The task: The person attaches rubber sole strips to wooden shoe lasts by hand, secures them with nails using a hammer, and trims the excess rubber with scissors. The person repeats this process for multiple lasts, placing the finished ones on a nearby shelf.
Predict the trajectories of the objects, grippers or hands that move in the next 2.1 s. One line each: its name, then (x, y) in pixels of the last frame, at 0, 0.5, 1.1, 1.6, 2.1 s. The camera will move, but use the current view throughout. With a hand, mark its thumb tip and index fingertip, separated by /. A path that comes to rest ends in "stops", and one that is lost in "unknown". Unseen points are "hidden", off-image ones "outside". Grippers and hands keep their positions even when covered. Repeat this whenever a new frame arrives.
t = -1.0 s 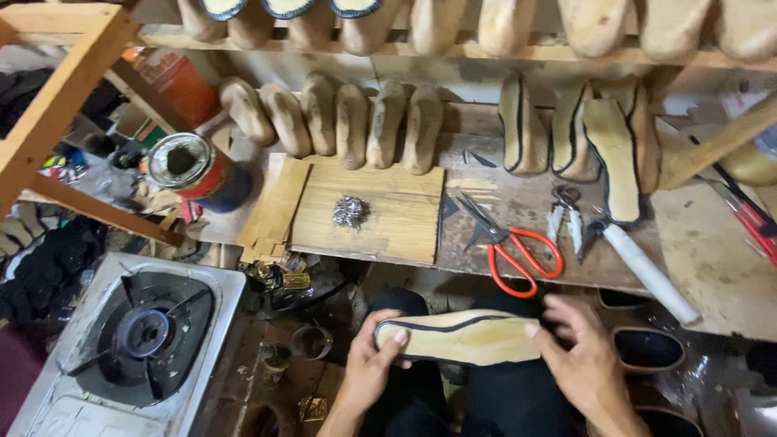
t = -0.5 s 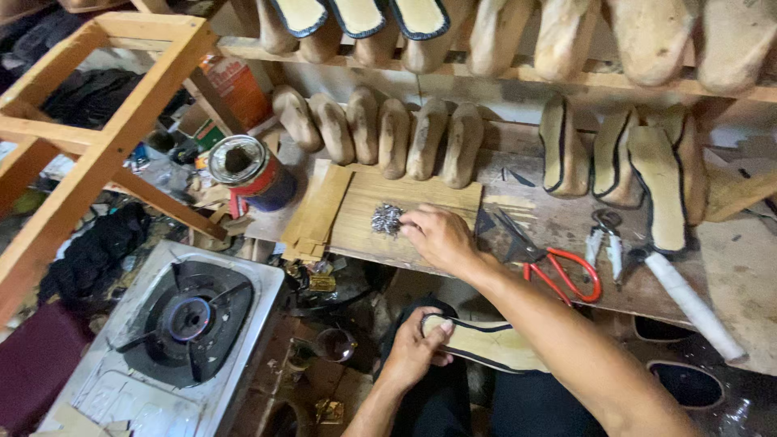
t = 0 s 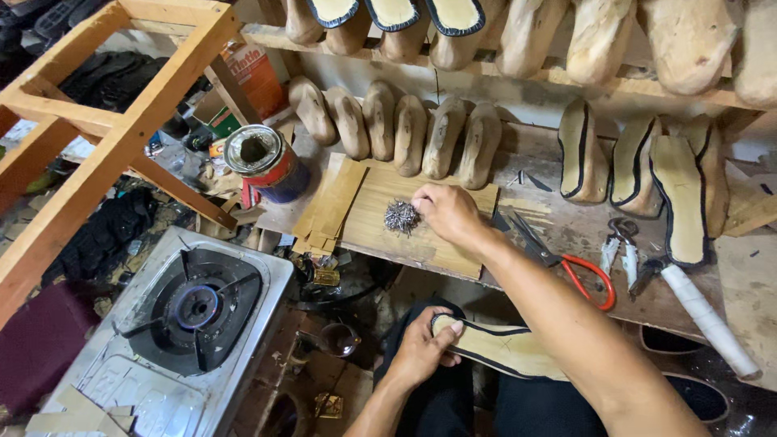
small metal nail: (414, 204) (436, 268) hidden hidden hidden
right hand: (415, 203)/(415, 206) (439, 269)/(434, 263) (446, 320)/(440, 308) (438, 321)/(438, 317) (433, 322)/(433, 318)

